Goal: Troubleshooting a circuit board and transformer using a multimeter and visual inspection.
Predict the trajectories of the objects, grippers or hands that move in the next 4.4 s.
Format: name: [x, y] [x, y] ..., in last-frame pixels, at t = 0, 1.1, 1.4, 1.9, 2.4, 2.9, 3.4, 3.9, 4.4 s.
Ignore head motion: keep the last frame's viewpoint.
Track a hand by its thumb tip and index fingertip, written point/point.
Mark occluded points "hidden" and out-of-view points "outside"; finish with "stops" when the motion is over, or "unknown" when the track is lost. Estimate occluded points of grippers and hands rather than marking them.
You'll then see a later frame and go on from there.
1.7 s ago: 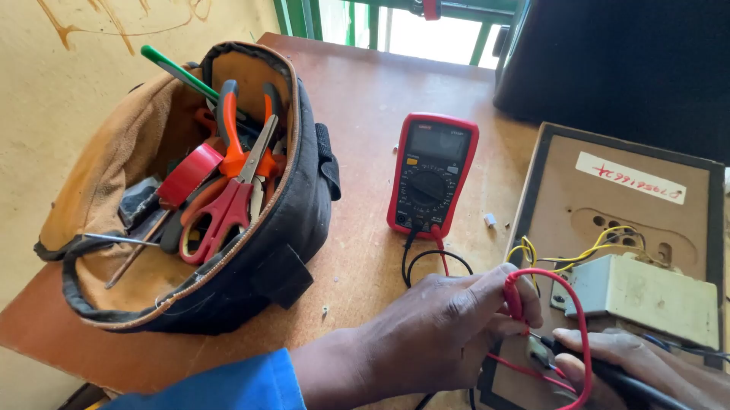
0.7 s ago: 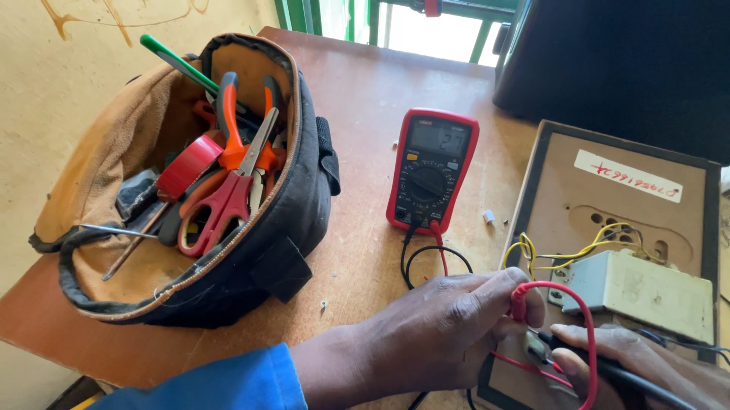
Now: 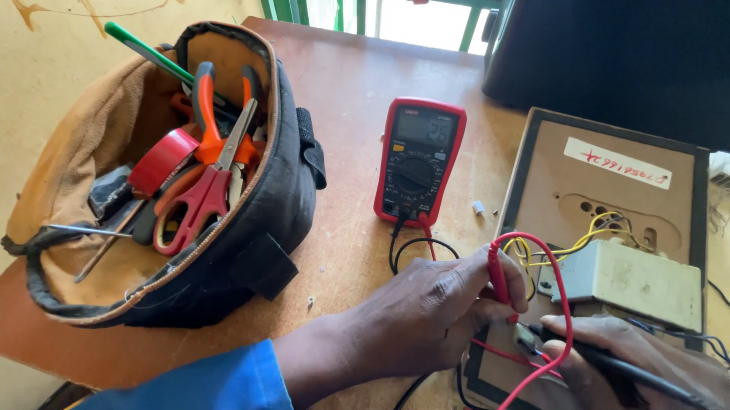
red multimeter probe: [498, 280] [499, 277] [499, 273] [504, 282] [505, 287] [495, 269] [492, 264] [508, 285] [514, 293]
black multimeter probe: [605, 361] [595, 351] [593, 350] [591, 352] [593, 345] stops
left hand: [499, 307]/[515, 301] [506, 310]/[508, 290] [506, 305]/[505, 290] [498, 309]/[507, 296] [492, 314]/[507, 302] [502, 303]/[501, 277] [504, 300]/[498, 279] [512, 313]/[495, 295] [498, 321]/[501, 299]
right hand: [553, 343]/[543, 312] [547, 332]/[547, 311] [546, 338]/[548, 319] [542, 340]/[539, 316] [550, 331]/[544, 305] [544, 331]/[543, 310] [545, 331]/[546, 308] [548, 328]/[549, 307] [543, 324]/[542, 306]

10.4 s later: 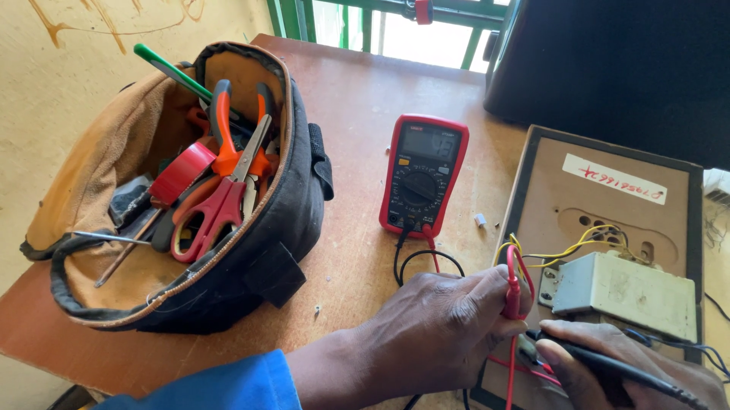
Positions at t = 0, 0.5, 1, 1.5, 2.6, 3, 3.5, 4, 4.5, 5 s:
red multimeter probe: [512, 296] [510, 296] [508, 302] [508, 304] [511, 302] [508, 299] [503, 297] [505, 305] [511, 316] [517, 354]
black multimeter probe: [597, 359] [598, 365] [599, 371] [600, 371] [599, 371] [598, 370] [590, 361] [649, 397] outside outside
left hand: [516, 327]/[503, 311] [514, 328]/[511, 311] [517, 333]/[516, 314] [513, 333]/[516, 315] [519, 330]/[516, 315] [519, 331]/[515, 310] [521, 331]/[516, 311] [524, 335]/[524, 314] [537, 343]/[535, 325] [559, 392]/[557, 378]
right hand: [543, 343]/[542, 323] [544, 347]/[544, 322] [542, 354]/[547, 327] [541, 355]/[544, 327] [542, 356]/[545, 325] [544, 353]/[546, 324] [546, 355]/[536, 330] [589, 387]/[571, 355] outside outside

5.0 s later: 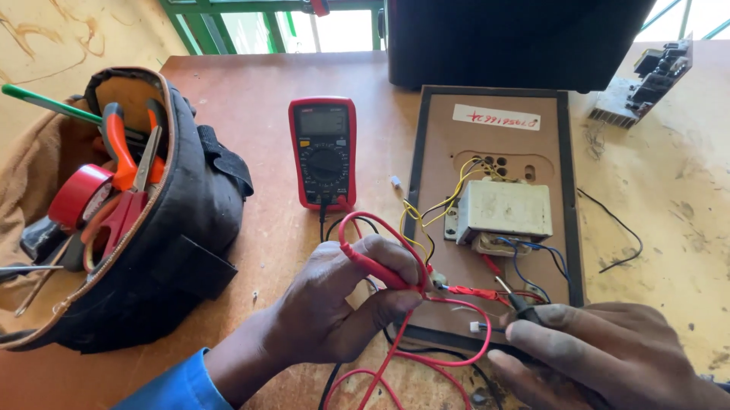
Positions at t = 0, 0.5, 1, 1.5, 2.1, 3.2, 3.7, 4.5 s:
red multimeter probe: [379, 271] [378, 267] [431, 296] [562, 290] [558, 296] [571, 312] [570, 320] outside
black multimeter probe: [542, 330] [547, 333] [621, 299] [643, 293] [653, 279] hidden hidden hidden
blue wires with white connector: [557, 270] [562, 275] [614, 246] [614, 230] [613, 215] [637, 242] [613, 266] [589, 305]
left hand: [413, 292]/[414, 283] [408, 289]/[409, 283] [469, 315]/[468, 300] [595, 310]/[585, 295] [586, 314]/[582, 295] [585, 328]/[585, 311] [592, 325]/[590, 315] outside
right hand: [489, 358]/[510, 332] [488, 373]/[510, 341] [545, 355]/[574, 294] [568, 323]/[587, 279] [572, 303]/[599, 263] [589, 297]/[618, 299] [612, 320]/[580, 310] outside

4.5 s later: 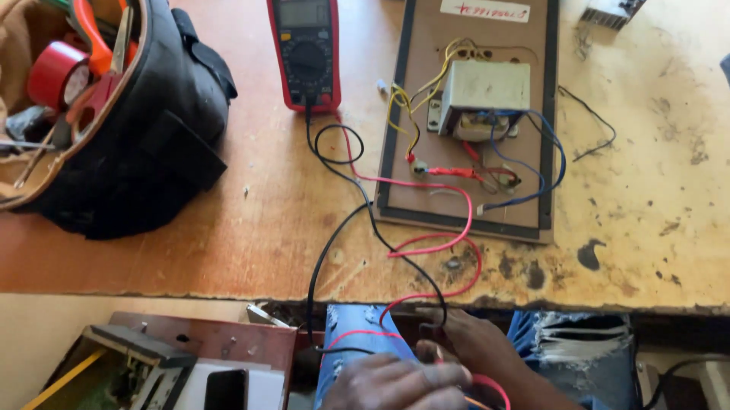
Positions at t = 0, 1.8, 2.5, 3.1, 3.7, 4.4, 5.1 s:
red multimeter probe: [459, 374] hidden [429, 243] [487, 231] [491, 215] [515, 240] [512, 228]
black multimeter probe: hidden [579, 226] [615, 198] [646, 174] [566, 176] [576, 176] [596, 209]
blue wires with white connector: [553, 159] [553, 159] [610, 142] [589, 131] [562, 130] [561, 132] [561, 143]
right hand: [423, 346]/[424, 329] [491, 215]/[493, 218] [634, 198]/[604, 202] [554, 207]/[546, 207] [525, 197]/[537, 194] [517, 195]/[534, 197] [539, 214]/[528, 211]

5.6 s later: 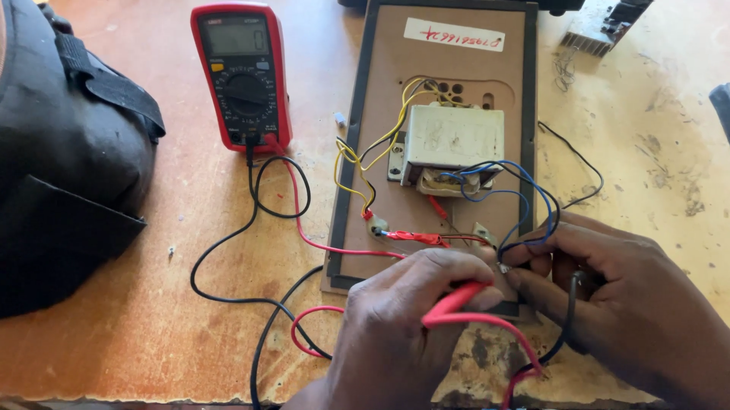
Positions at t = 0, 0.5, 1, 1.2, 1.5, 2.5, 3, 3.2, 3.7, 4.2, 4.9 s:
red multimeter probe: [455, 301] [468, 295] [490, 313] [495, 313] [495, 313] [503, 323] [498, 327] [498, 331] [502, 318] [493, 316] [482, 311]
black multimeter probe: [582, 274] [567, 275] [564, 279] [574, 277] [566, 262] [625, 292] [607, 286] [606, 287] [573, 273] [600, 295] [606, 285]
left hand: [491, 290]/[489, 278] [494, 291]/[500, 273] [488, 311]/[505, 281] [471, 317]/[504, 278] [477, 324]/[505, 276] [473, 307]/[506, 289] [484, 302]/[507, 285] [486, 302]/[506, 286] [511, 294]/[507, 278] [507, 301]/[506, 281] [504, 305]/[506, 283]
right hand: [511, 280]/[507, 265] [504, 287]/[502, 274] [519, 281]/[503, 274] [524, 281]/[502, 272] [530, 276]/[504, 267] [678, 318]/[585, 258] [556, 290]/[542, 265] [552, 288]/[537, 262] [543, 286]/[533, 262] [552, 292]/[526, 255] [553, 286]/[525, 256]

